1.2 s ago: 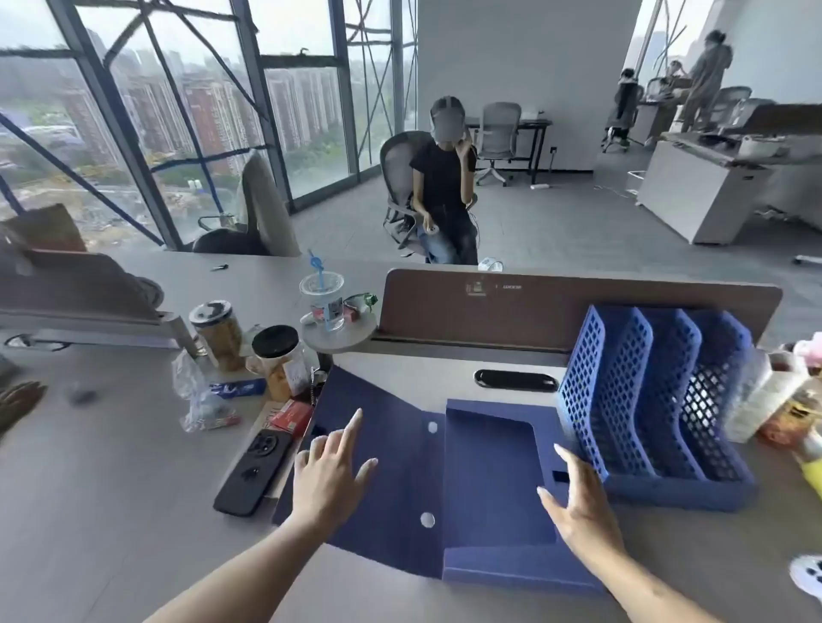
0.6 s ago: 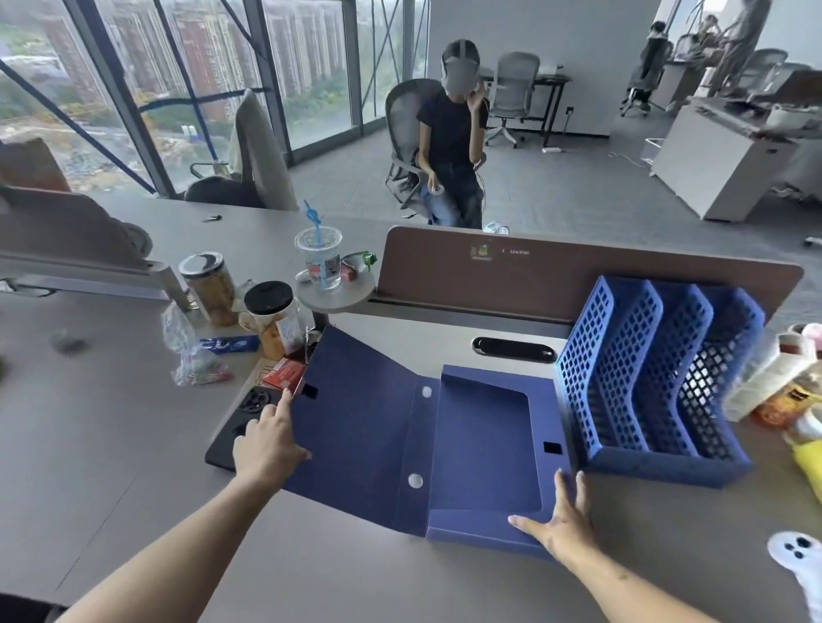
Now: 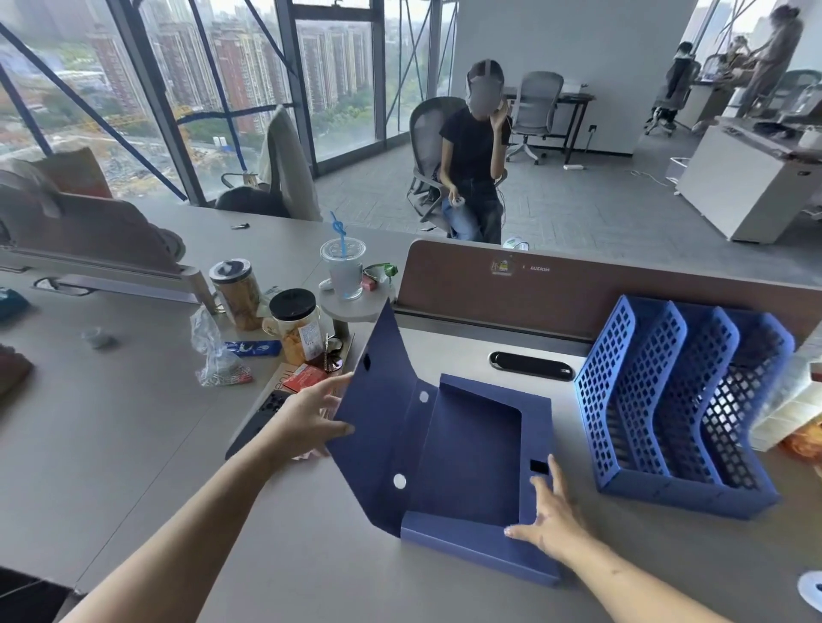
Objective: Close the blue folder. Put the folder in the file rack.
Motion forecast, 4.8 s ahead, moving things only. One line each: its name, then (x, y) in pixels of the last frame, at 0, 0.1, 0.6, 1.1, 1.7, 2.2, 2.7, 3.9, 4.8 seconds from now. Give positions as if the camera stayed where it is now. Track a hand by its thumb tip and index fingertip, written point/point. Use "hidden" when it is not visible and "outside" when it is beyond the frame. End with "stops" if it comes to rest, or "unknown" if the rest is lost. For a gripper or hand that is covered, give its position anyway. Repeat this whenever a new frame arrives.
blue box folder: (450, 460) (451, 461) (475, 462) (486, 459) (493, 463) (495, 465) (480, 440) (795, 401) (728, 335)
left hand: (353, 430)/(355, 373) (379, 418)/(381, 381) (467, 445)/(460, 416) (484, 467)/(433, 416) (489, 477)/(451, 422) (490, 481)/(454, 425) (480, 459)/(444, 406) (791, 377)/(711, 298) (731, 357)/(709, 256)
right hand: (500, 529)/(529, 471) (490, 479)/(510, 438) (499, 406)/(507, 378) (547, 469)/(550, 447) (542, 490)/(557, 473) (541, 487)/(564, 459) (530, 473)/(549, 435) outside (723, 369)/outside

